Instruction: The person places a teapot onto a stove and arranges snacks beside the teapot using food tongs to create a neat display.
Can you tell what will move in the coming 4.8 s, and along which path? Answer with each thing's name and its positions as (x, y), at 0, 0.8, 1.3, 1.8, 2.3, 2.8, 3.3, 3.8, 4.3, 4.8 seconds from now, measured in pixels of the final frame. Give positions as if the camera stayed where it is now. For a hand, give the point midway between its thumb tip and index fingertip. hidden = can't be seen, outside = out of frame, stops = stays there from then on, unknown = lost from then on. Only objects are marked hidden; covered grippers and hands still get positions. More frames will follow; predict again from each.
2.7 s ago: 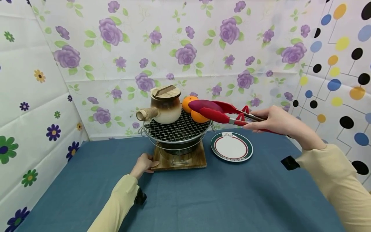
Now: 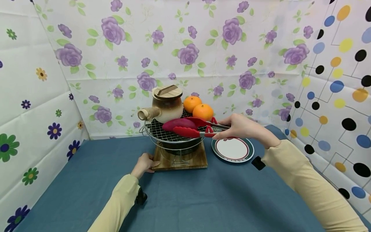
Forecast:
red and steel food tongs: (210, 130) (209, 129) (211, 125) (219, 119) (234, 115) (246, 113) (256, 115) (264, 120) (268, 125) (272, 131)
right hand: (212, 130) (211, 130) (213, 127) (219, 124) (232, 123) (245, 123) (255, 125) (262, 129) (265, 133) (269, 139)

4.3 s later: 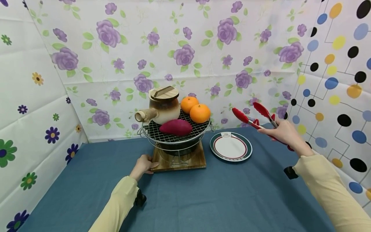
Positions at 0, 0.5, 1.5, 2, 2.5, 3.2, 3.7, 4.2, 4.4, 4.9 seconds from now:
red and steel food tongs: (264, 123) (269, 130) (271, 140) (270, 141) (270, 143) (270, 146) stops
right hand: (262, 131) (266, 137) (267, 145) (266, 147) (265, 148) (266, 151) (266, 153) stops

